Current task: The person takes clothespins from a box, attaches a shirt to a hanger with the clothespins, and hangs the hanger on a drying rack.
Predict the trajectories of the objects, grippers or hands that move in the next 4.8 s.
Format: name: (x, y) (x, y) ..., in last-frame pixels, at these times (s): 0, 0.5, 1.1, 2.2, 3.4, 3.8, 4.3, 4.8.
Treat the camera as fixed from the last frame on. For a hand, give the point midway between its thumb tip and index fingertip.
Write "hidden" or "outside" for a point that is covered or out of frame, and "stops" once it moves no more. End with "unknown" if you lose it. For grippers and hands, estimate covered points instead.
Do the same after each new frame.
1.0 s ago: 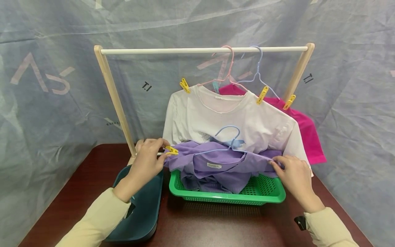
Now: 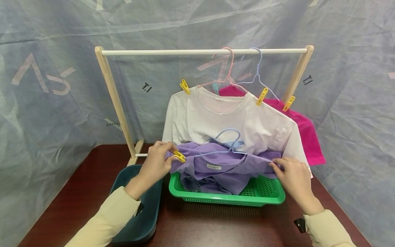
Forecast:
left hand: (178, 156) (180, 157) (170, 157) (143, 185) (134, 195) (133, 197) (135, 199) (138, 191)

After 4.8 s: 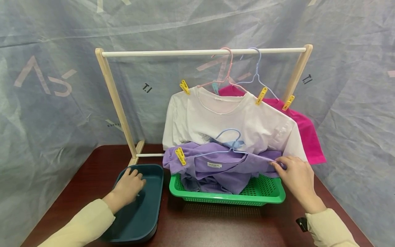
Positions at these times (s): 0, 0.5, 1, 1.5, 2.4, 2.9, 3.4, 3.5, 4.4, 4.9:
light blue clothespin: hidden (146, 177) (156, 163) (166, 151) (195, 153) (212, 162) (230, 163) (235, 163) (262, 158) (262, 158)
purple shirt: (220, 169) (219, 168) (220, 168) (220, 168) (220, 168) (222, 169) (228, 172) (232, 173) (208, 164) (207, 163)
left hand: (139, 191) (145, 180) (155, 164) (165, 152) (195, 154) (210, 161) (228, 162) (233, 162) (260, 153) (262, 155)

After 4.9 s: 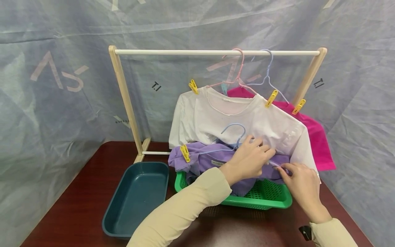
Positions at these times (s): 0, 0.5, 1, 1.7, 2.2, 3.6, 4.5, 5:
yellow clothespin: (186, 154) (186, 154) (186, 154) (186, 154) (186, 154) (186, 154) (181, 144) (173, 128)
light blue clothespin: (269, 161) (269, 160) (268, 159) (267, 157) (267, 157) (267, 157) (266, 149) (264, 133)
blue wire hanger: (238, 145) (238, 145) (237, 144) (237, 146) (236, 148) (237, 148) (235, 137) (230, 121)
purple shirt: (213, 164) (213, 163) (213, 163) (237, 174) (225, 169) (226, 169) (224, 166) (222, 160)
left hand: (269, 159) (269, 158) (266, 154) (240, 163) (210, 155) (174, 163) (171, 152) (162, 138)
right hand: (281, 168) (280, 168) (280, 168) (280, 168) (280, 168) (282, 168) (283, 162) (282, 146)

